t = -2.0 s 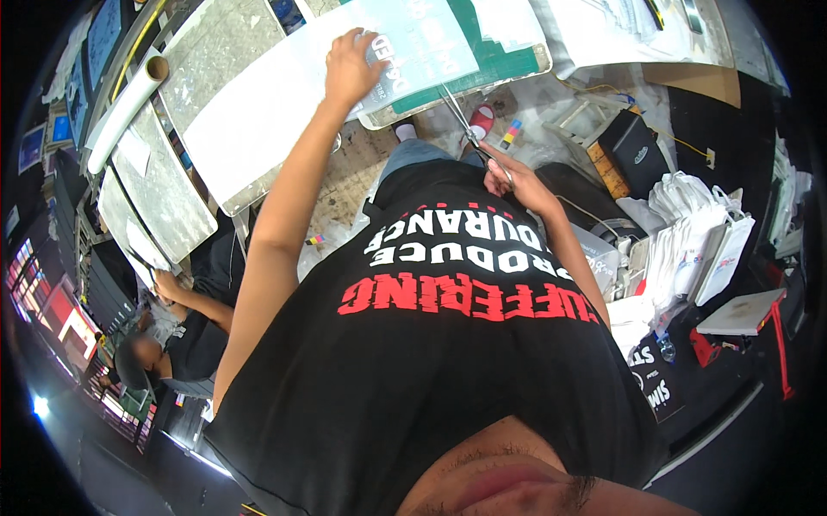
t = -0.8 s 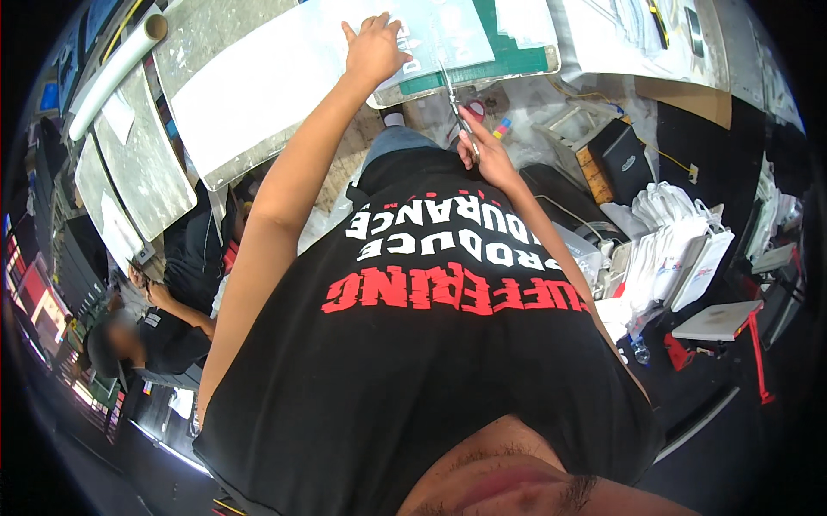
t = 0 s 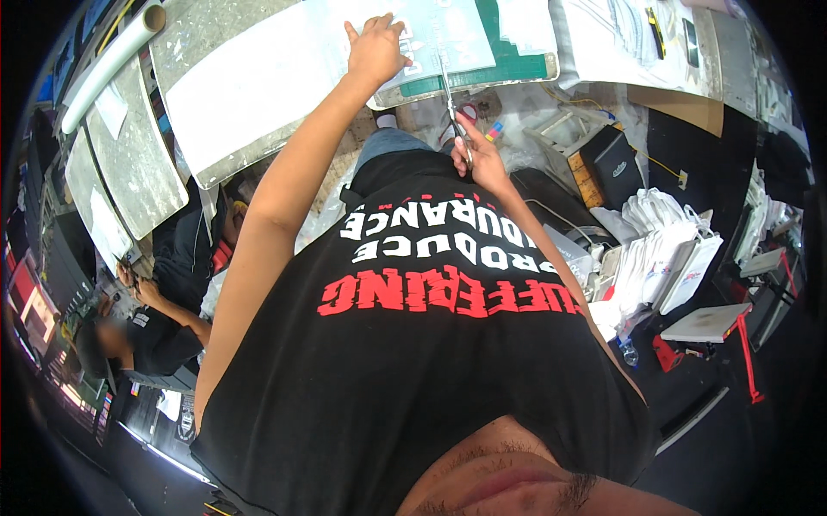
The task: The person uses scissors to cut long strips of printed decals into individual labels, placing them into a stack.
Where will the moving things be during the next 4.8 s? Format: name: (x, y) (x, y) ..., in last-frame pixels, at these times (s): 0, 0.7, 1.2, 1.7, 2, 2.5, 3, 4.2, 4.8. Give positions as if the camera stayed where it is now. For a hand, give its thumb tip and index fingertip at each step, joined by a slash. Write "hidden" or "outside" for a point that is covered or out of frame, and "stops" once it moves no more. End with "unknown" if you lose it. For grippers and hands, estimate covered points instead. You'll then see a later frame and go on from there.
metal scissors: (454, 119) (451, 105) (449, 93) (447, 86) (443, 70) outside (553, 79) outside (493, 90)
long strip of printed decals: (308, 68) (310, 60) (309, 58) (309, 57) (305, 58) (291, 62) (298, 53) (299, 53) (304, 51)
cut decal label: hidden hidden hidden hidden (444, 18) (444, 18) (461, 15) outside outside
right hand: (454, 141)/(454, 115) (451, 133)/(454, 107) (449, 121)/(453, 99) (445, 111)/(450, 89) (443, 91)/(448, 73) outside (543, 95)/(553, 79) (533, 3)/(556, 3) (486, 99)/(491, 94)

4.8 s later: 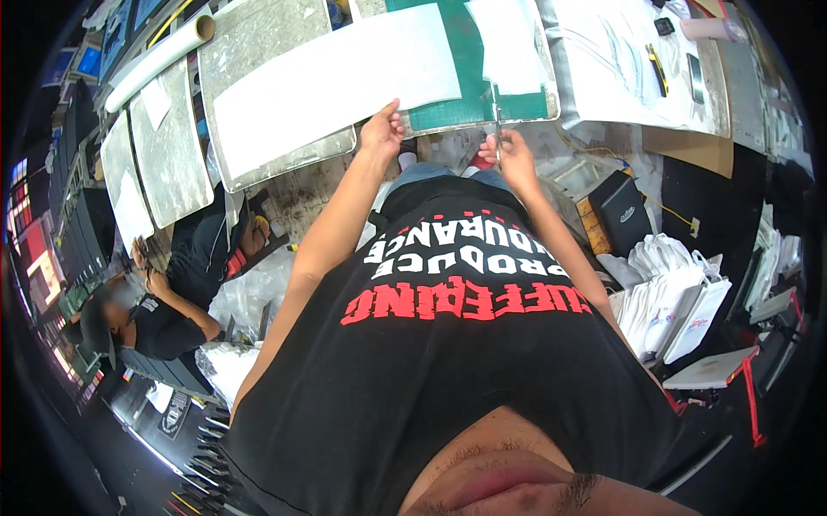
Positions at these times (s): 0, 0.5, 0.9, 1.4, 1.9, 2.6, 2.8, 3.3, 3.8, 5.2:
metal scissors: (498, 129) (512, 168) (476, 161) (458, 153) stops
long strip of printed decals: (333, 81) (361, 67) (359, 74) (358, 80) (353, 86) stops
left hand: (395, 100)/(393, 104) (426, 92)/(425, 98) (426, 102)/(422, 106) (427, 108)/(422, 113) (428, 83)/(420, 51) unknown
right hand: (490, 137)/(497, 134) (504, 173)/(509, 165) (492, 179)/(478, 186) (459, 171)/(459, 151) (462, 173)/(462, 154) stops

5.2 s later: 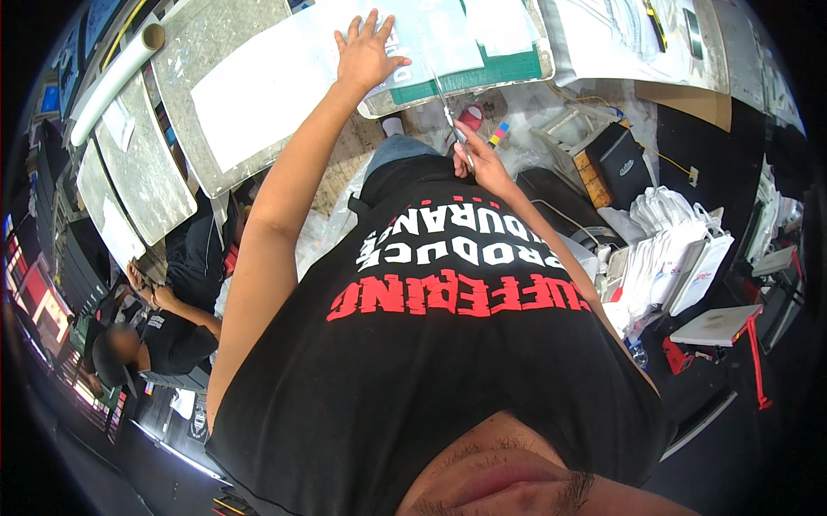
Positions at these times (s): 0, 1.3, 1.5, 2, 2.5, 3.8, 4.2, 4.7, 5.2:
metal scissors: (451, 121) (448, 118) (449, 116) (449, 117) (450, 116) (445, 107) (443, 100) (439, 86) (433, 75)
right hand: (456, 146)/(453, 125) (451, 144)/(451, 121) (450, 144)/(451, 121) (452, 146)/(452, 124) (452, 144)/(453, 123) (446, 134)/(449, 114) (444, 124)/(446, 104) (438, 108)/(442, 89) (430, 92)/(436, 75)

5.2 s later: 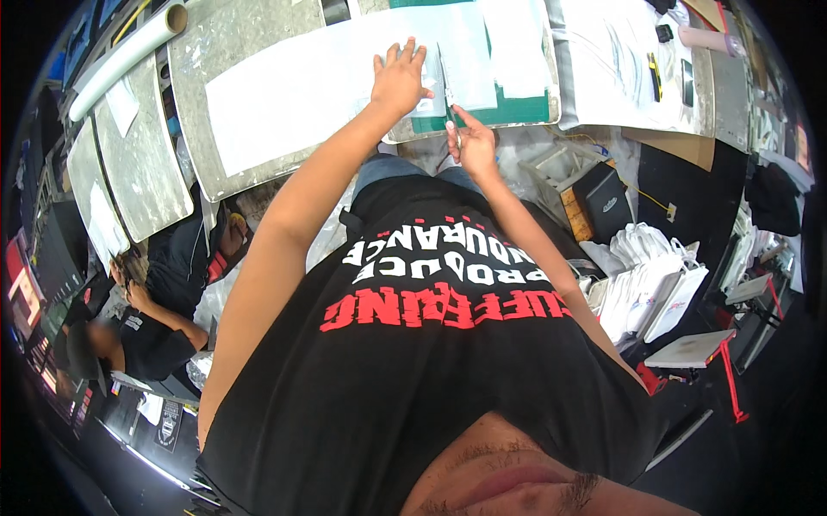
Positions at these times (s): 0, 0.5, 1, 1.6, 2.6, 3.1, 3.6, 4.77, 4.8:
metal scissors: (450, 108) (455, 16) (508, 134) (472, 166) (459, 153) (450, 141) stops
long strip of printed decals: (331, 81) (324, 82) (323, 83) (327, 79) (363, 67) (357, 69) stops
left hand: (429, 93)/(423, 46) (429, 93)/(423, 46) (422, 93)/(401, 60) (362, 115)/(367, 119) (418, 103)/(419, 103) (425, 98)/(422, 103) (430, 101)/(426, 107) stops
right hand: (446, 124)/(451, 108) (458, 25)/(453, 15) (509, 145)/(509, 125) (491, 194)/(480, 175) (464, 176)/(458, 156) (450, 160)/(450, 138) stops

